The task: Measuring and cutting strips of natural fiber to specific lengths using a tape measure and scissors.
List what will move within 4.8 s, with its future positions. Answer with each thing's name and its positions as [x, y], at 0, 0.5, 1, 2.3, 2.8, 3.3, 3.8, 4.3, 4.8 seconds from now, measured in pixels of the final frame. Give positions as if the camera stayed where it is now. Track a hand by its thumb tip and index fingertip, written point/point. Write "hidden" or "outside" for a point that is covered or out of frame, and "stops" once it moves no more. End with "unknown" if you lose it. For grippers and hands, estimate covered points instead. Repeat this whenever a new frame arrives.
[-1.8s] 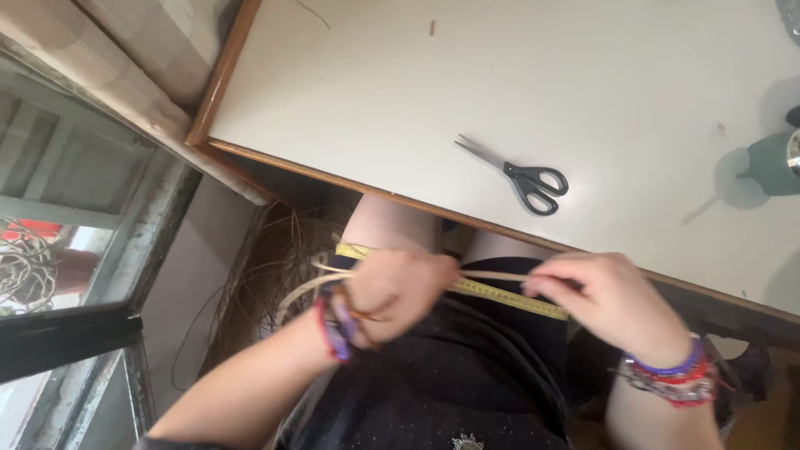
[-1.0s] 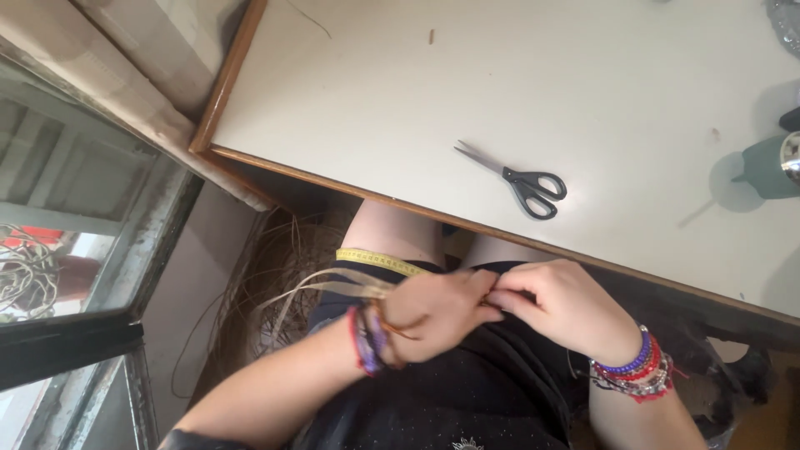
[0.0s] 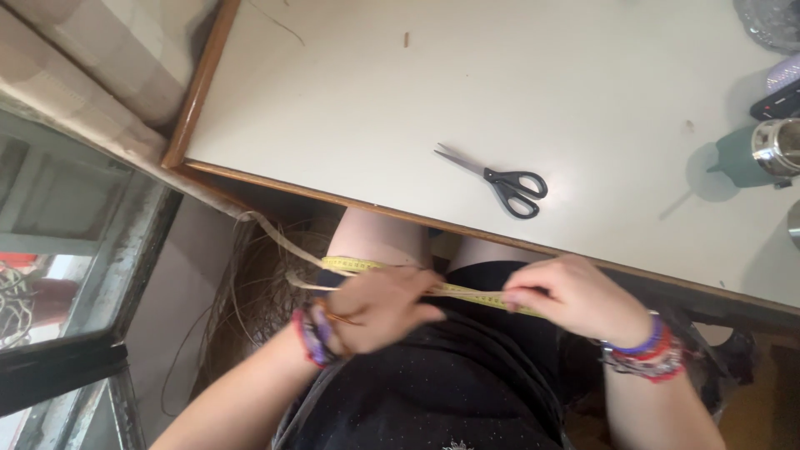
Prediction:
black-handled scissors: [492, 176] [491, 178] [474, 203] [459, 177] stops
bundle of tan fiber strips: [460, 291] [449, 261] [372, 217] [418, 247] [398, 209] [431, 225] [420, 250] [346, 301] [452, 281]
long tan fiber strand: hidden [492, 246] [436, 203] [469, 273] [439, 228] [440, 214] hidden hidden hidden
left hand: [447, 315]/[437, 288] [440, 267]/[436, 294] [364, 224]/[373, 246] [414, 260]/[431, 278] [398, 220]/[427, 219] [435, 237]/[455, 232] [370, 209]/[383, 212] [493, 327]/[481, 285] [339, 279]/[333, 283]
right hand: [508, 293]/[504, 305] [520, 205]/[510, 176] [476, 243]/[475, 217] [484, 204]/[479, 174] [449, 251]/[435, 246] [432, 255]/[413, 269] [485, 281]/[487, 313] [482, 312]/[501, 328] [557, 308]/[580, 331]

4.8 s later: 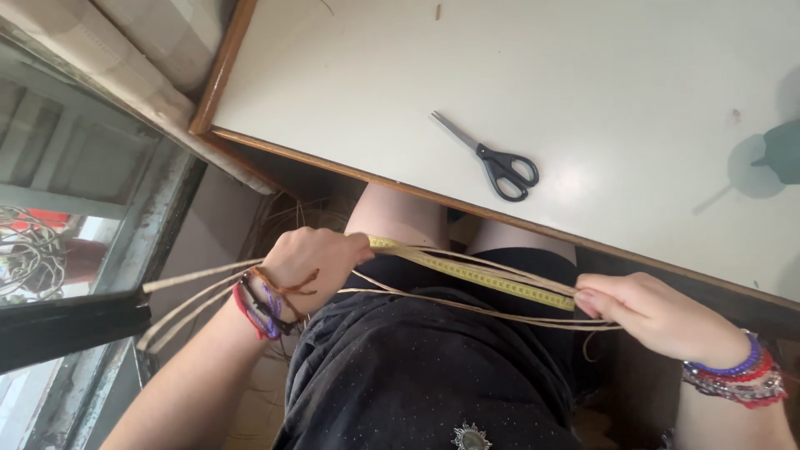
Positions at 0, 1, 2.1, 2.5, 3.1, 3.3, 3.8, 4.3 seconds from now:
bundle of tan fiber strips: [475, 261] [506, 274] [483, 266] [478, 244] [479, 249] [473, 259] [467, 246] [457, 246]
left hand: [364, 252]/[357, 256] [514, 286]/[485, 283] [418, 261]/[427, 241] [395, 250]/[389, 246] [411, 246]/[423, 233] [408, 247]/[410, 250] [392, 248]/[368, 255] [372, 244]/[358, 262]
right hand: [581, 295]/[603, 320] [522, 274]/[515, 278] [558, 278]/[562, 290] [574, 259]/[571, 276] [573, 254]/[572, 277] [537, 266]/[542, 278] [558, 261]/[565, 281] [549, 260]/[540, 271]

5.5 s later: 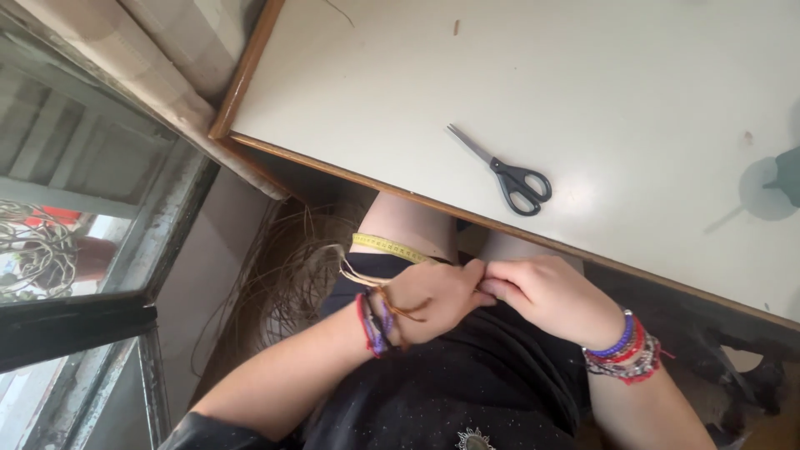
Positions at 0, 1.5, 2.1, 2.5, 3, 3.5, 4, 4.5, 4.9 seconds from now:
black-handled scissors: [500, 167] [522, 184] [494, 262] [506, 272] [518, 174] stops
bundle of tan fiber strips: [365, 279] [415, 208] [459, 258] [474, 271] [474, 248] [443, 184] [462, 195] [466, 211] [467, 243]
long tan fiber strand: hidden [500, 220] [530, 234] [533, 253] [537, 278] [486, 206] [474, 187] [518, 321] hidden
left hand: [491, 298]/[475, 285] [400, 215]/[408, 236] [446, 261]/[446, 278] [462, 280]/[453, 303] [462, 259]/[460, 278] [444, 194]/[464, 203] [463, 202]/[481, 202] [491, 232]/[493, 229] [419, 196]/[424, 198]
right hand: [490, 285]/[483, 290] [527, 222]/[527, 191] [492, 307]/[480, 293] [508, 307]/[504, 307] [534, 208]/[534, 170] [480, 236]/[468, 235] [469, 231]/[452, 236] [482, 244]/[480, 272] [538, 276]/[546, 307]

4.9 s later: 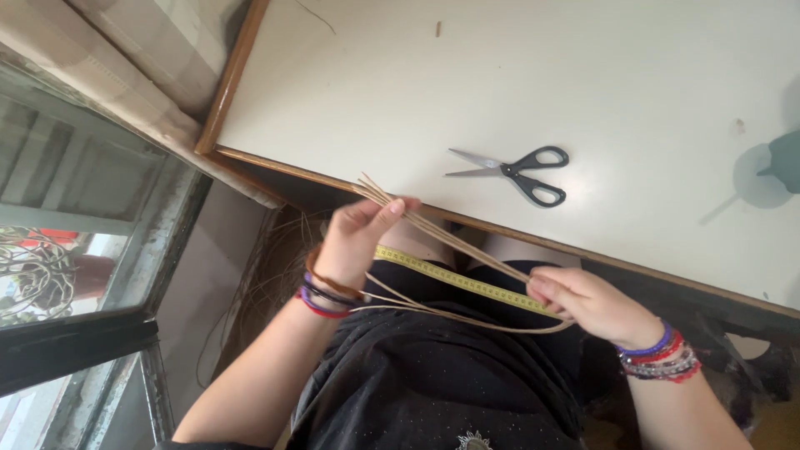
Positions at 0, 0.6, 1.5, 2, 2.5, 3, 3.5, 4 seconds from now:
bundle of tan fiber strips: [460, 245] [485, 259] [463, 279] [498, 295] [487, 288] [465, 259] [495, 281] [485, 281]
left hand: [408, 201]/[414, 202] [421, 256]/[439, 250] [358, 264]/[379, 259] [463, 303]/[464, 294] [468, 351]/[473, 253] [330, 261]/[352, 247] [460, 291]/[447, 286] [445, 306]/[445, 247]
right hand: [533, 275]/[543, 306] [552, 283]/[553, 300] [579, 304]/[597, 324] [538, 305]/[549, 312] [532, 304]/[540, 308] [593, 288]/[600, 307] [546, 292]/[552, 302] [540, 303]/[553, 310]

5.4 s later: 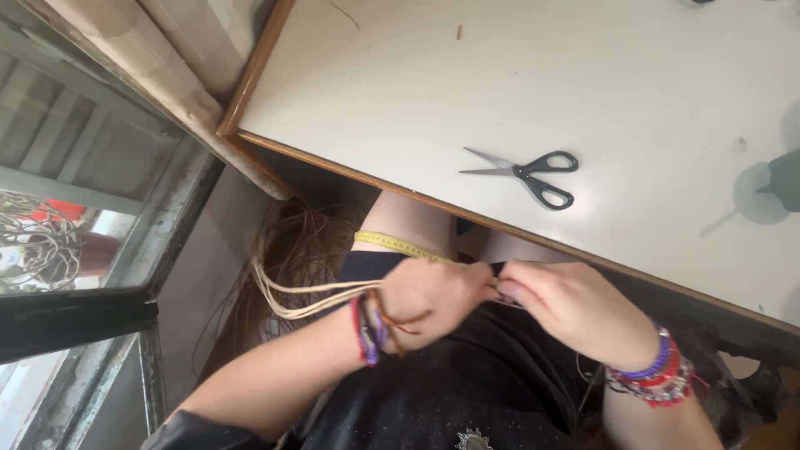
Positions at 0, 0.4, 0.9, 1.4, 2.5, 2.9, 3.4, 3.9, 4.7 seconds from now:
black-handled scissors: [520, 171] [520, 171] [520, 171] [520, 171] [517, 209] [477, 217] [494, 230] [547, 162] [536, 169]
bundle of tan fiber strips: [494, 284] [465, 281] [473, 273] [484, 282] [407, 176] [442, 206] [465, 226] [480, 226] hidden
long tan fiber strand: hidden hidden hidden hidden [467, 191] [512, 218] [522, 240] [532, 264] [446, 240]
left hand: [502, 297]/[473, 290] [435, 295]/[435, 253] [464, 285]/[447, 282] [465, 289]/[456, 283] [394, 191]/[406, 207] [432, 218]/[439, 226] [450, 235]/[453, 262] [465, 238]/[462, 264] [370, 234]/[365, 204]
right hand: [504, 292]/[512, 296] [517, 296]/[524, 301] [525, 282]/[506, 273] [522, 284]/[514, 292] [516, 258]/[501, 241] [479, 254]/[460, 255] [502, 265]/[508, 282] [562, 195]/[564, 171] [467, 261]/[462, 268]

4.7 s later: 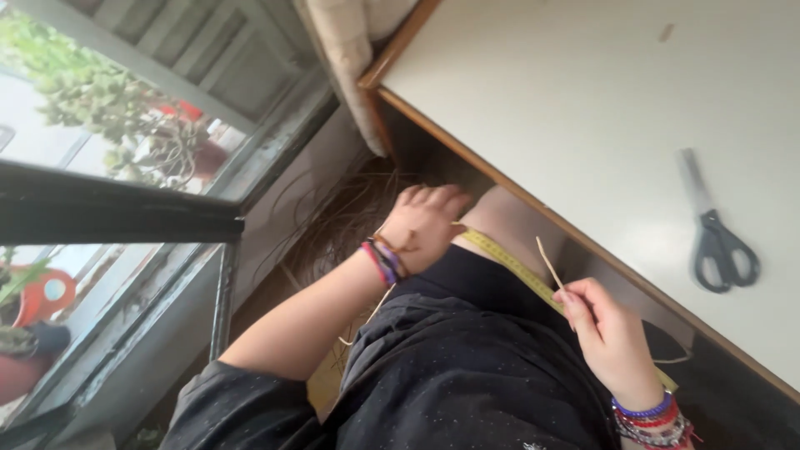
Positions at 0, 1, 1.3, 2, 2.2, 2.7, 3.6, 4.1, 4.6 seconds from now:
yellow tape measure: [531, 280] [563, 338] [603, 366] [535, 320] [516, 313] [506, 284] [510, 309] [560, 337] [569, 357]
long tan fiber strand: [551, 267] [624, 324] [610, 306] [543, 319] [515, 301] [503, 275] [486, 298] [555, 334] [560, 358]
left hand: [467, 231]/[471, 197] [513, 300]/[504, 293] [595, 356]/[605, 358] [518, 319]/[521, 305] [503, 299]/[508, 277] [496, 267]/[494, 258] [438, 228]/[430, 190] [531, 308]/[513, 306] [547, 311]/[577, 304]
right hand: [569, 299]/[559, 303] [647, 359]/[635, 350] [630, 341]/[612, 339] [568, 342]/[549, 349] [534, 317]/[519, 324] [520, 301]/[507, 299] [601, 371]/[589, 379] [638, 392]/[621, 396] [631, 400]/[615, 405]

